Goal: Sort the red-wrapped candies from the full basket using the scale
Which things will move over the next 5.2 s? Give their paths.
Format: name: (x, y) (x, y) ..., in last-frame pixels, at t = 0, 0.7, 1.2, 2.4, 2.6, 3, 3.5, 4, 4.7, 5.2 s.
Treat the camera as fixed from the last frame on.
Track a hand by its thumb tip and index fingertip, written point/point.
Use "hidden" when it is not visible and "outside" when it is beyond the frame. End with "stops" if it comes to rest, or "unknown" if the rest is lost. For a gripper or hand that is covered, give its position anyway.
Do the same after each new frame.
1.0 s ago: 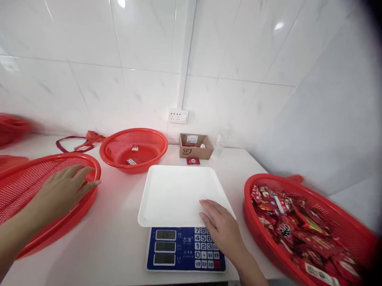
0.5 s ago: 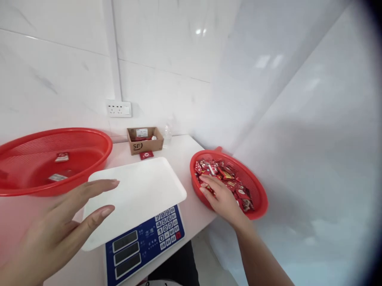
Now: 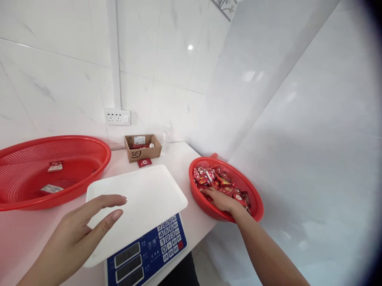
red candy with round white logo: hidden (172, 194) (139, 205) (129, 208) (129, 208) (130, 207) (120, 217) stops
red candy with white dots: hidden hidden hidden hidden hidden hidden (170, 191) (149, 217) (155, 196) (143, 203)
left hand: (122, 212)/(122, 203) (144, 214)/(148, 208) (133, 199)/(135, 214) (129, 203)/(130, 191) (129, 203)/(130, 189) (134, 207)/(136, 194) (139, 207)/(143, 198) (144, 211)/(139, 220) (134, 204)/(137, 194) (136, 216)/(144, 208)
right hand: (208, 201)/(199, 192) (183, 183)/(179, 171) (148, 203)/(146, 215) (186, 182)/(186, 188) (196, 176)/(193, 175) (194, 181)/(192, 178) (175, 192)/(172, 181) (147, 219)/(154, 226) (159, 199)/(158, 194) (162, 209)/(156, 201)

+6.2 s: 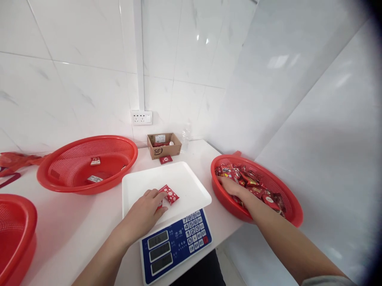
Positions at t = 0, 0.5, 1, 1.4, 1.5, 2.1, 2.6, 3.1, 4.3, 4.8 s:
red candy with white dots: (169, 195) (169, 194) (168, 194) (167, 195) (167, 195) (164, 194) (165, 188) (162, 187) stops
small red and yellow candy: hidden hidden (173, 197) (142, 196) (142, 199) hidden hidden (146, 198) stops
red candy packet with white ends: hidden hidden (183, 214) (180, 201) (178, 200) hidden hidden (177, 197) stops
left hand: (165, 205)/(169, 197) (165, 206)/(169, 195) (173, 204)/(174, 187) (143, 194)/(147, 191) (140, 197)/(146, 195) (158, 209)/(163, 192) (159, 208)/(164, 203) (147, 186)/(150, 181) (153, 193)/(156, 186) (167, 200)/(169, 194)
right hand: (212, 178)/(213, 182) (226, 172)/(224, 168) (183, 215)/(177, 211) (182, 201)/(178, 190) (182, 200)/(179, 186) (167, 211)/(161, 200) (177, 209)/(171, 198) unknown

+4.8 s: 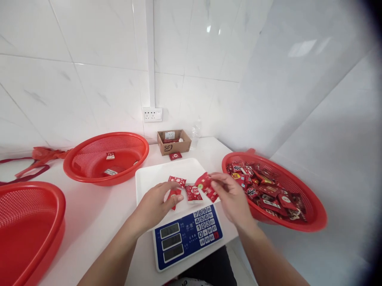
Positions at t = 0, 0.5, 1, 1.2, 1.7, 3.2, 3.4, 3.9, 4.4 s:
red candy packet with white lettering and circles: (207, 187) (185, 192) (182, 199) (185, 201) (187, 189) (193, 202) (188, 200) (182, 209) (179, 196)
left hand: (181, 193)/(181, 187) (183, 192)/(183, 198) (183, 193)/(177, 200) (186, 199)/(182, 201) (185, 191)/(179, 186) (169, 183)/(170, 181) (176, 196)/(179, 186) (189, 213)/(189, 190) (187, 196)/(183, 178)
right hand: (215, 181)/(212, 178) (187, 197)/(186, 207) (186, 202)/(184, 210) (190, 198)/(188, 209) (193, 193)/(189, 195) (194, 199)/(203, 213) (189, 203)/(197, 212) (189, 203)/(184, 200) (220, 199)/(219, 190)

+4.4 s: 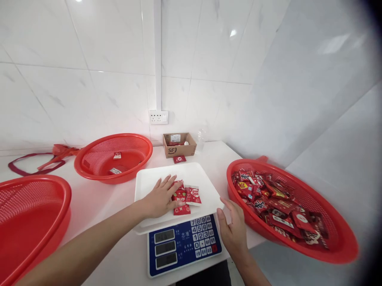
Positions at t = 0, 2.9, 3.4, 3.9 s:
red plastic basket: (30, 225) (9, 274) (31, 263) (52, 252)
left hand: (184, 202)/(182, 182) (44, 183)/(27, 189) (125, 199)/(115, 182) (146, 195)/(144, 177)

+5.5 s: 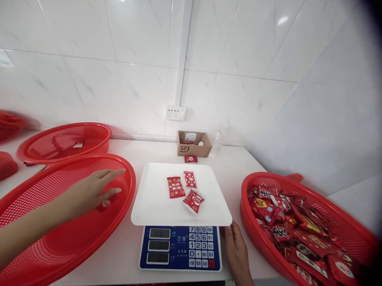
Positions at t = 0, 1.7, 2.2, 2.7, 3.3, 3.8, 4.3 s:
red candy packet with white ends: (193, 201) (117, 177) (117, 151) stops
red plastic basket: (67, 216) (67, 216) (80, 195) (92, 176) (111, 149) (102, 148) (102, 148)
right hand: (226, 223)/(222, 218) (226, 224)/(221, 219) (225, 225)/(221, 220) (224, 225)/(220, 222) (223, 223)/(219, 219) (281, 239)/(271, 224) (285, 253)/(271, 234)

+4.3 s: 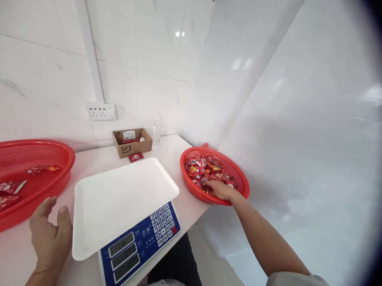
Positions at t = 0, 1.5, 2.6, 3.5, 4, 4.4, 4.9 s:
red candy with white label: hidden (99, 200) (118, 192) (98, 202) stops
red candy packet with gold edges: hidden (84, 218) (85, 216) (126, 191) (135, 189) stops
long dark red candy packet: hidden hidden hidden (87, 217) (89, 220) (99, 221) (109, 211)
maroon candy packet with pale characters: hidden (76, 209) (60, 220) (49, 223) (53, 223) (66, 222) (52, 221)
left hand: (68, 207)/(54, 196) (91, 216)/(79, 190) (84, 216)/(79, 201) (74, 215)/(73, 204) (78, 216)/(76, 204) (81, 221)/(87, 208) (58, 213)/(70, 210)
right hand: (209, 193)/(202, 187) (94, 205)/(95, 188) (115, 192)/(116, 182) (125, 188)/(129, 190) (131, 188)/(137, 173) (92, 229)/(99, 230) (104, 215)/(111, 220)

